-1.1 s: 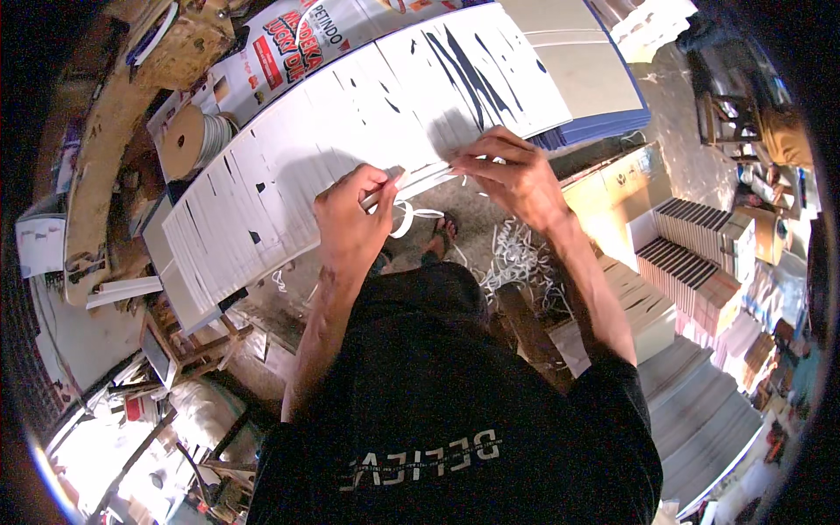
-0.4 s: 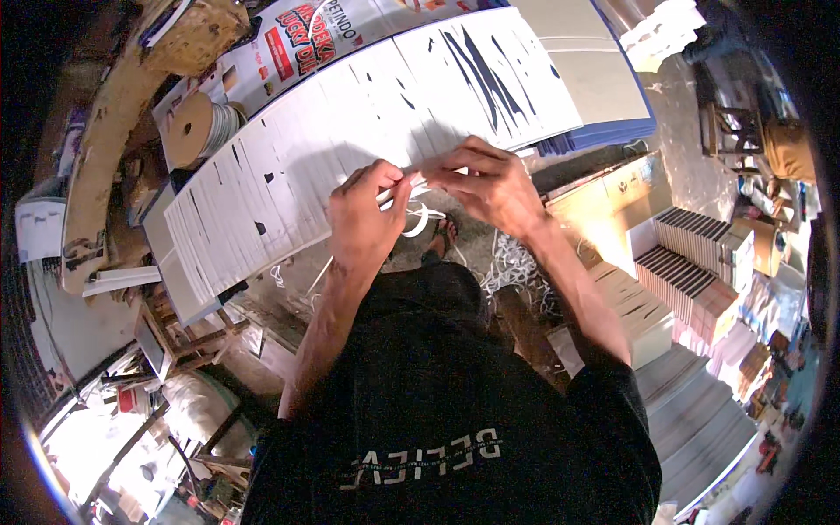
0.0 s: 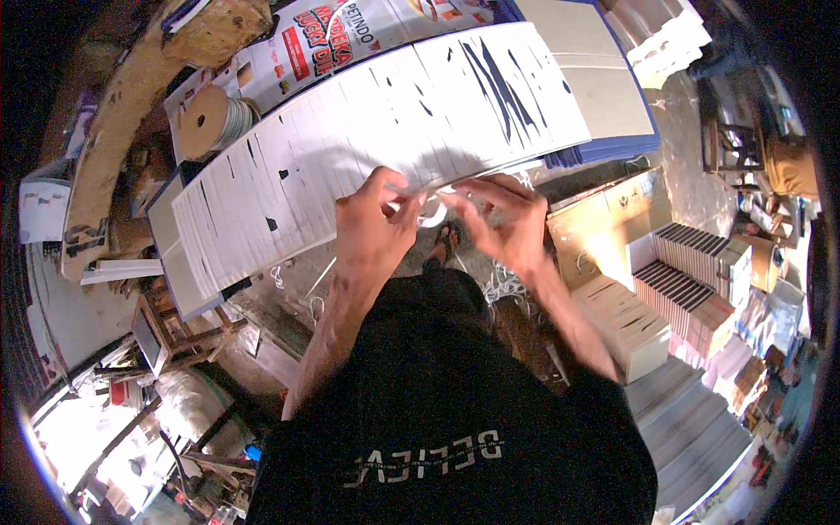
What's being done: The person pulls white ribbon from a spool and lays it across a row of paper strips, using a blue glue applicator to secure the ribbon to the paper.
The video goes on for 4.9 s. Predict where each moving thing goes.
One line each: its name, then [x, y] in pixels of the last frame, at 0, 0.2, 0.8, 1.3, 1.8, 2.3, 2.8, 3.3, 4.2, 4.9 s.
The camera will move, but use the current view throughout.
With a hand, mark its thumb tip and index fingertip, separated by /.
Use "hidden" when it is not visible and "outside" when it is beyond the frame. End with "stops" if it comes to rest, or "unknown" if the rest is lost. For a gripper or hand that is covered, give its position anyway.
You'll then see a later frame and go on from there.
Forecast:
long white ribbon strip: [440, 185] [435, 188] [391, 201] [376, 206] [351, 213] [348, 218] [331, 226] [319, 234] [285, 251] [272, 260]
thin white backing paper strip: [432, 215] [397, 261] [337, 236] [313, 249] [293, 254] [290, 258] [282, 265] [272, 269] [250, 283] [242, 313]
left hand: [419, 195]/[404, 191] [394, 204]/[391, 205] [284, 234]/[280, 238] [252, 260]/[249, 264] [230, 262]/[229, 266] [224, 277]/[223, 279] [214, 288]/[210, 290] [204, 300]/[199, 303] [181, 304]/[179, 310] [174, 323]/[180, 334]
right hand: [450, 211]/[451, 188] [409, 237]/[418, 211] [448, 202]/[421, 188] [450, 203]/[422, 189] [427, 208]/[402, 199] [413, 212]/[389, 206] [397, 216]/[375, 212] [374, 225]/[357, 223] [328, 241]/[311, 243] [300, 254]/[289, 253]

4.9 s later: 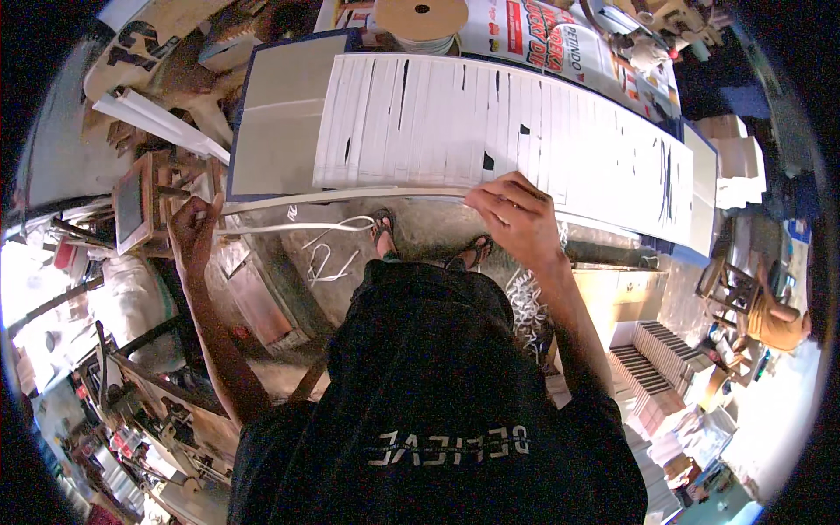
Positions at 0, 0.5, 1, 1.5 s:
long white ribbon strip: [427, 192] [415, 187] [406, 186] [386, 186]
thin white backing paper strip: [302, 227] [320, 223] stops
left hand: [212, 198]/[209, 215] [227, 178]/[215, 193] [232, 175]/[221, 194] [224, 183]/[216, 200]
right hand: [475, 205]/[473, 198] [472, 202]/[464, 197] [464, 201]/[456, 196] [436, 200]/[427, 194]

